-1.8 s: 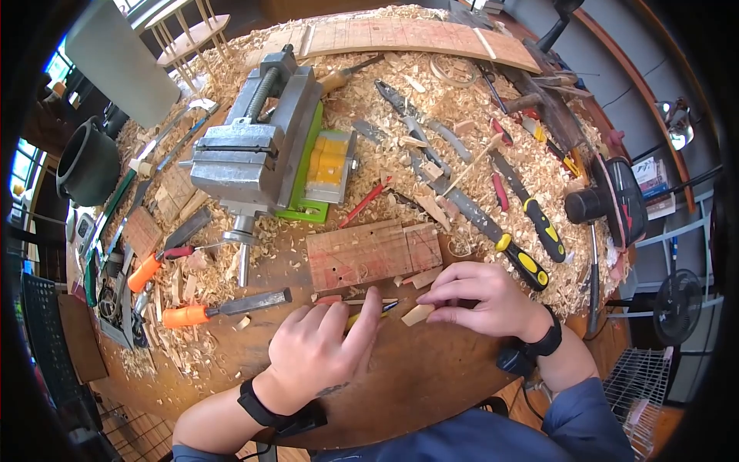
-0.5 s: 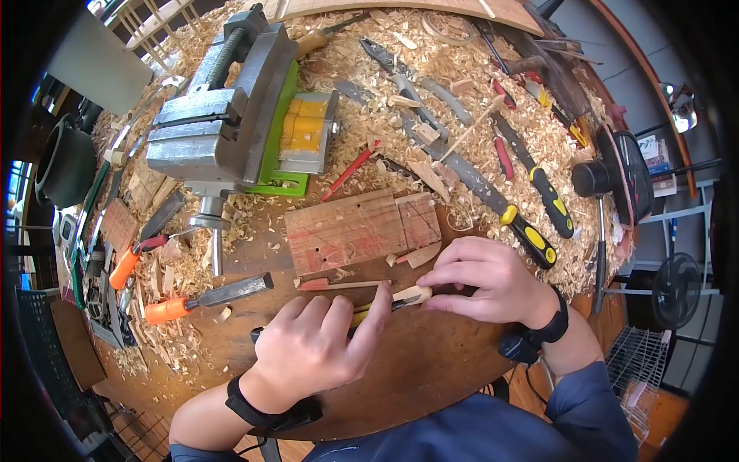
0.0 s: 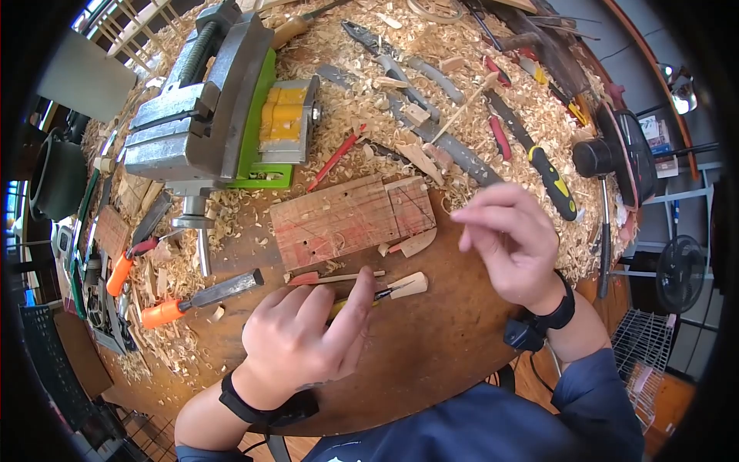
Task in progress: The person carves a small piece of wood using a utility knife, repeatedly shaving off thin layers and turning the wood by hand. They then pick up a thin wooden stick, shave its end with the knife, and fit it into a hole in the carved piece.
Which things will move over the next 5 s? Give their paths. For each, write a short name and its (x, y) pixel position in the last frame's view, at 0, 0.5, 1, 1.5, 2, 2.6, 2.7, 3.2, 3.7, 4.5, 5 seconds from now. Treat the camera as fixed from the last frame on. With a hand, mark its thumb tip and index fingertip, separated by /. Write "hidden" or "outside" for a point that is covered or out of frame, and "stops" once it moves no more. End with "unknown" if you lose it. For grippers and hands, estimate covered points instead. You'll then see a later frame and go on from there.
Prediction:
tapered pale wood piece: (408, 285) (408, 285) (408, 285) (408, 285) (408, 285) (410, 285) (414, 279) (428, 237) (409, 220) (191, 266) (147, 304)
yellow and black utility knife: (342, 305) (344, 309) (332, 318) (329, 318) (226, 325) stops
left hand: (352, 312)/(361, 271) (356, 313)/(361, 274) (353, 320)/(349, 309) (356, 321)/(350, 313) (354, 316)/(353, 303) (354, 320)/(353, 299) (354, 320)/(353, 300) (362, 316)/(353, 307) (312, 320)/(303, 305) (318, 328)/(312, 319) (329, 329)/(322, 315)
right hand: (456, 246)/(445, 229) (477, 229)/(447, 228) (462, 243)/(465, 244) (452, 258)/(438, 256) (444, 257)/(429, 256) (422, 286)/(409, 276) (424, 278)/(410, 269) (438, 234)/(429, 223) (429, 221)/(417, 204) (199, 266)/(180, 264) (132, 297)/(131, 291)

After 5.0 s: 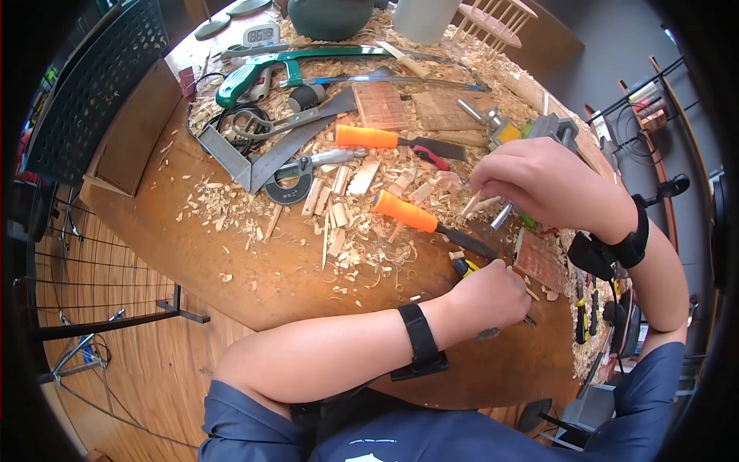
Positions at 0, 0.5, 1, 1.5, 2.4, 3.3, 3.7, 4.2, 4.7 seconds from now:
tapered pale wood piece: (471, 204) (446, 198) (442, 189) stops
short rounded wood offcut: (339, 215) (339, 215) (339, 215) (339, 215) (343, 230) (361, 197) (368, 184) hidden hidden
narrow wood strip: hidden hidden hidden hidden (327, 211) (327, 211) (327, 211) (344, 204) (362, 196)
right hand: (489, 192)/(483, 187) (456, 190)/(448, 185) (471, 156)/(466, 150) (428, 185)/(415, 182) (360, 230)/(340, 217) (356, 191)/(368, 191) (373, 189)/(373, 180) (345, 216)/(337, 214) (358, 181)/(329, 170)

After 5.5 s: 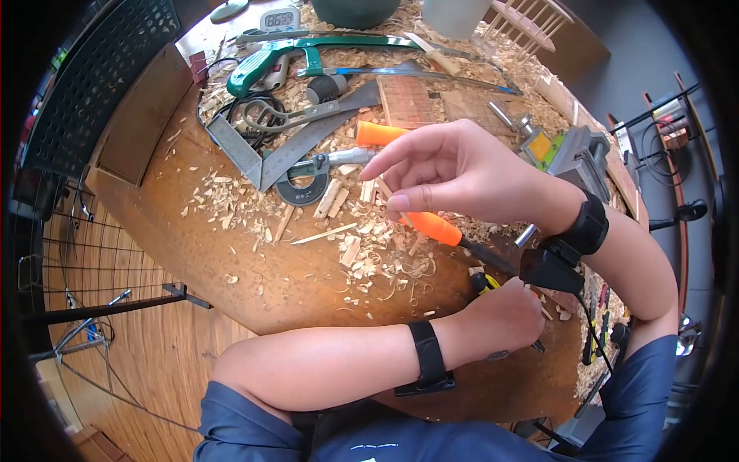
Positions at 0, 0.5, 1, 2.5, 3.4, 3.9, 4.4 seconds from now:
narrow wood strip: (386, 191) (381, 200) (381, 215) (374, 222) stops
rough wooden stick: hidden hidden hidden (503, 219) (546, 260) (599, 258) (619, 282)
right hand: (393, 209)/(365, 183) (395, 208)/(382, 196) (399, 218)/(393, 210) (540, 263)/(525, 241) (552, 259)/(555, 249) (598, 264)/(600, 255) (618, 283)/(618, 266)

